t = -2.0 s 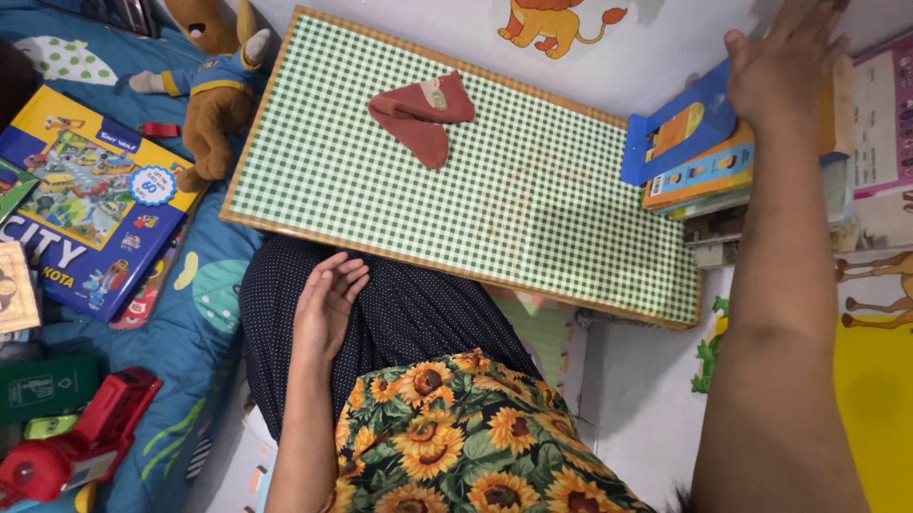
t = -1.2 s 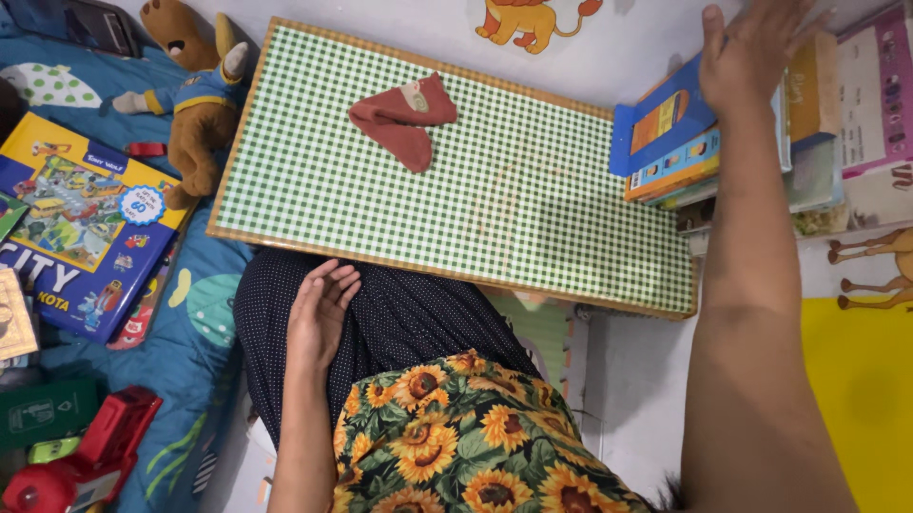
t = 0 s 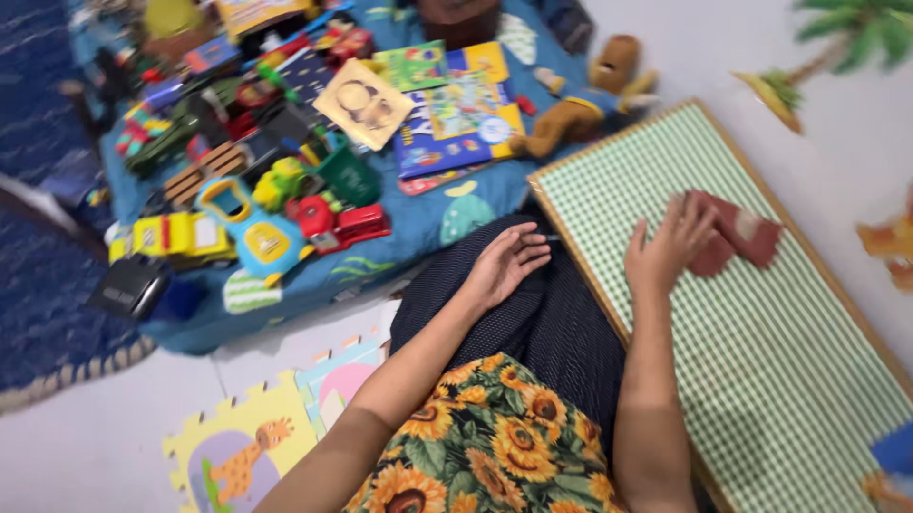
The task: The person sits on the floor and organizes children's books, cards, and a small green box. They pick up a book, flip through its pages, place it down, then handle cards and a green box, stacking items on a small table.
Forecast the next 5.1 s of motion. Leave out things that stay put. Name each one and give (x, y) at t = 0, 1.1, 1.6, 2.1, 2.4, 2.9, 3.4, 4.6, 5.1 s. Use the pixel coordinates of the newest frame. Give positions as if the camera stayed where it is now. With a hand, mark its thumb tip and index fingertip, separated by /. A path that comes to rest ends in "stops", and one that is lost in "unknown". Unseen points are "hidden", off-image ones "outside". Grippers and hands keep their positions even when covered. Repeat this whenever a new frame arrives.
rust-red cloth: (732, 234) (732, 234) (732, 234) (732, 234) (732, 234) (728, 233) (779, 246) (603, 273) (729, 222)
blue and yellow City book: (458, 114) (444, 105) (446, 102) (451, 84) (455, 90) (490, 130) (558, 222) (639, 260) (628, 255)
left hand: (512, 233)/(531, 227) (407, 144)/(421, 144) (415, 142)/(418, 153) (426, 106)/(433, 104) (426, 122)/(433, 120) (430, 190)/(443, 183) (480, 253)/(493, 242) (568, 295)/(577, 292) (550, 269)/(547, 252)
right hand: (643, 218)/(679, 193) (629, 211)/(674, 189) (632, 214)/(676, 193) (637, 210)/(682, 191) (639, 211)/(683, 192) (663, 230)/(725, 213) (760, 260)/(800, 257) (596, 283)/(594, 257) (732, 229)/(733, 220)

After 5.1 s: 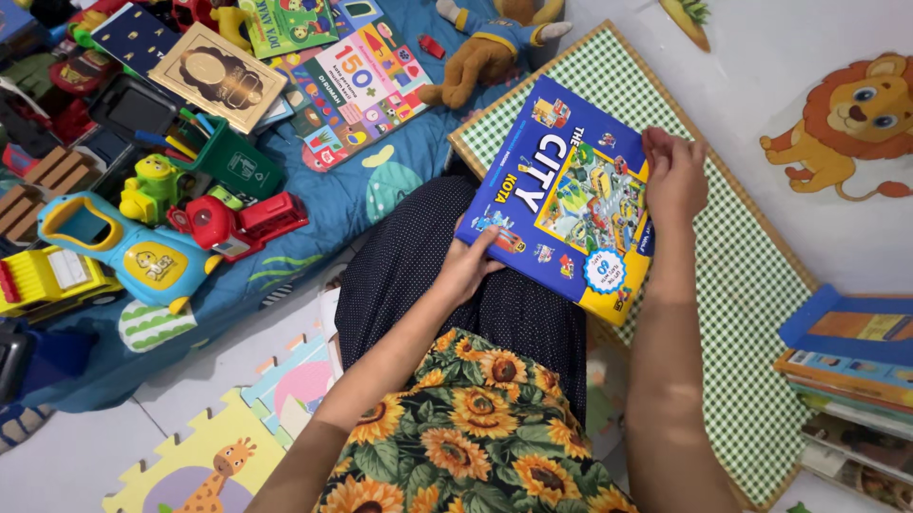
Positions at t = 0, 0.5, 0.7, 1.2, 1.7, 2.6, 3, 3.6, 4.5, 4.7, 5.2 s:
rust-red cloth: (656, 147) (586, 103) (536, 87) (540, 166) (491, 221) (548, 161) (549, 246) (622, 233) (860, 76) (724, 72) (634, 74)
blue and yellow City book: (568, 200) (577, 196) (583, 197) (582, 195) (591, 195) (586, 197) (586, 199) (631, 199) (657, 174) (616, 184) (577, 183)
left hand: (493, 228)/(487, 211) (495, 223)/(503, 221) (493, 223)/(502, 222) (469, 214)/(501, 215) (450, 207)/(504, 208) (488, 220)/(506, 219) (454, 214)/(506, 217) (481, 223)/(519, 223) (484, 224)/(523, 210) (516, 237)/(517, 212) (516, 228)/(512, 215)
right hand: (660, 154)/(660, 145) (582, 106)/(577, 96) (536, 95)/(534, 75) (542, 181)/(539, 159) (486, 242)/(485, 214) (547, 187)/(552, 169) (518, 278)/(526, 238) (608, 253)/(611, 219) (778, 123)/(808, 70) (684, 106)/(692, 83) (618, 94)/(620, 71)

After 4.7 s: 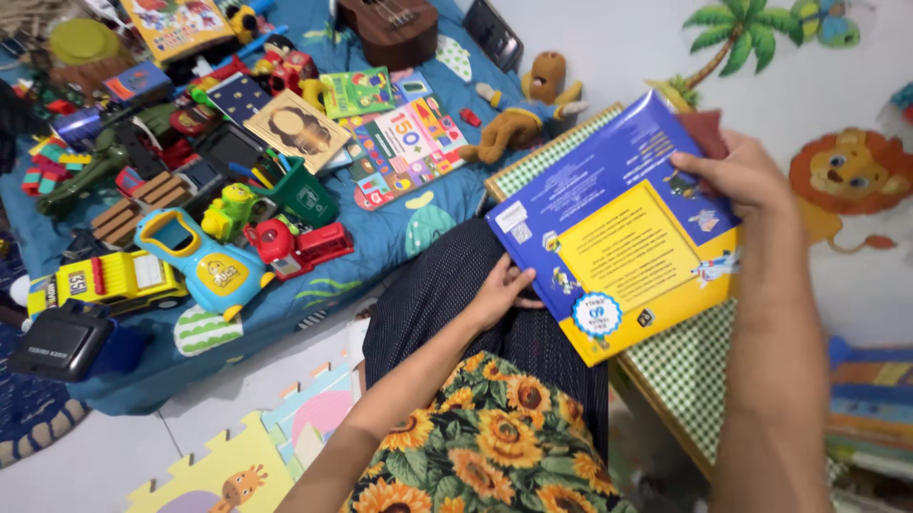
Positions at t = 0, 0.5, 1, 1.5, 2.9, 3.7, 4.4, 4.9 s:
rust-red cloth: (705, 133) (633, 140) (706, 122) (502, 209) (632, 240) (559, 161) (553, 168) (551, 166)
blue and yellow City book: (621, 228) (585, 232) (579, 234) (582, 237) (581, 231) (589, 231) stops
left hand: (531, 270)/(532, 250) (531, 264)/(528, 254) (519, 255)/(518, 259) (503, 253)/(508, 251) (513, 251)/(516, 252) (407, 216)/(401, 210) (364, 179)/(370, 180) (376, 175)/(382, 171)
right hand: (674, 158)/(680, 143) (620, 155)/(621, 138) (698, 118)/(729, 108) (511, 220)/(500, 205) (626, 241)/(636, 230) (552, 173)/(565, 155) (547, 176)/(560, 161) (547, 175)/(558, 159)

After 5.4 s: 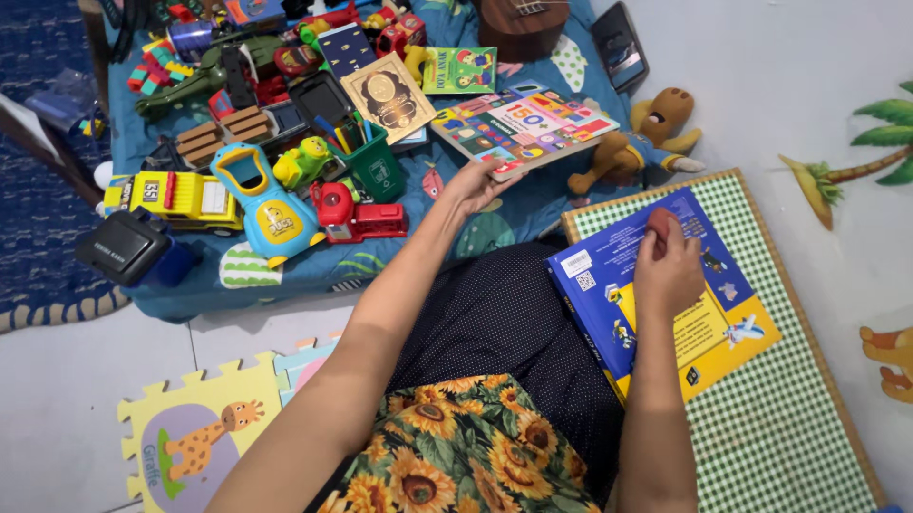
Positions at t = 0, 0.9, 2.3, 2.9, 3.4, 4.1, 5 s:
rust-red cloth: (662, 228) (671, 266) (751, 303) (604, 314) (644, 348) (616, 248) (745, 209)
colorful 150+ picture book: (525, 125) (578, 182) (672, 295) (689, 302) (676, 299) (686, 287) (683, 290)
left hand: (501, 158)/(511, 157) (517, 243)/(523, 210) (582, 355)/(594, 340) (564, 255)/(548, 251) (595, 235)/(576, 189) stops
right hand: (652, 231)/(672, 219) (720, 268)/(768, 240) (741, 301)/(753, 303) (592, 326)/(611, 307) (636, 364)/(650, 345) (607, 261)/(623, 244) (735, 203)/(749, 209)

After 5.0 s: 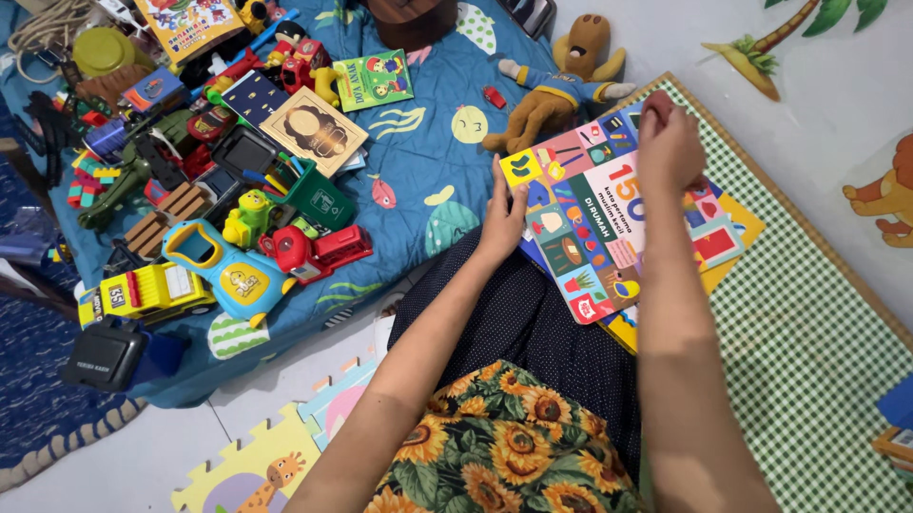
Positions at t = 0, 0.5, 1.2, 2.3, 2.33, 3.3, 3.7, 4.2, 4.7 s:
rust-red cloth: (659, 110) (583, 126) (609, 247) hidden hidden (826, 345) (596, 287) (711, 191) (667, 154)
colorful 150+ picture book: (619, 211) (619, 210) (616, 213) (730, 277) (724, 276) (637, 245) stops
left hand: (524, 187)/(493, 155) (523, 192)/(493, 160) (521, 192)/(487, 163) (685, 353)/(745, 356) (679, 358)/(738, 363) (613, 336)/(658, 335) (582, 281)/(566, 215) (565, 270)/(527, 204) (565, 283)/(523, 205)
right hand: (647, 108)/(664, 107) (578, 137)/(572, 129) (598, 262)/(618, 237) (891, 345)/(849, 263) (882, 341)/(839, 264) (868, 338)/(903, 327) (592, 305)/(602, 282) (698, 187)/(718, 182) (650, 149)/(659, 149)

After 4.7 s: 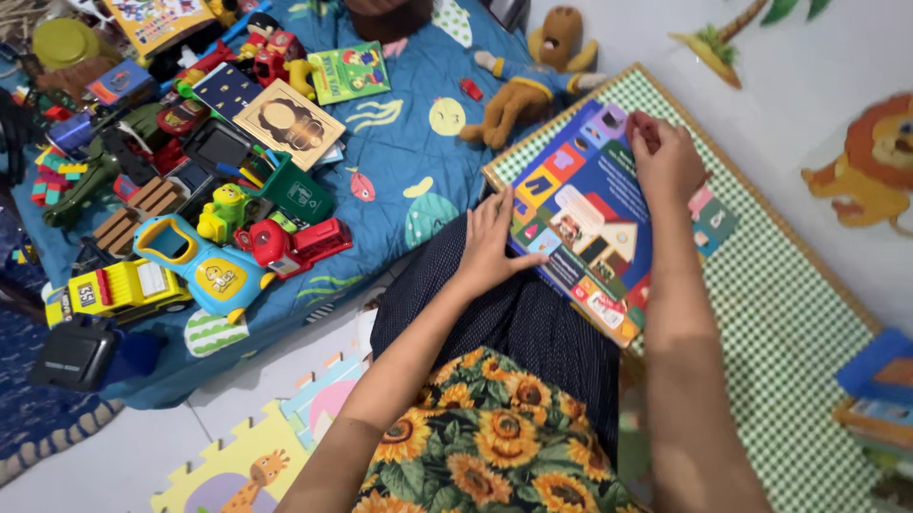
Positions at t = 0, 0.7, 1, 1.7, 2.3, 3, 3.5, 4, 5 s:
rust-red cloth: (643, 135) (610, 115) (686, 172) (561, 186) (614, 108) (612, 97) (627, 137) (673, 229) (673, 229)
small red toy car: (471, 88) (471, 88) (471, 88) (471, 88) (472, 85) hidden hidden (536, 175) (550, 188)
left hand: (547, 262)/(506, 186) (546, 261)/(504, 187) (546, 262)/(500, 190) (531, 265)/(517, 195) (475, 110)/(475, 92) (459, 94)/(457, 88) (479, 49)/(484, 33) (537, 160)/(555, 138) (547, 172)/(565, 155)
right hand: (627, 130)/(635, 131) (610, 117)/(616, 107) (682, 171)/(694, 171) (564, 201)/(564, 187) (609, 130)/(623, 124) (603, 125)/(617, 120) (613, 142)/(628, 136) (587, 182)/(598, 156) (684, 248)/(680, 245)

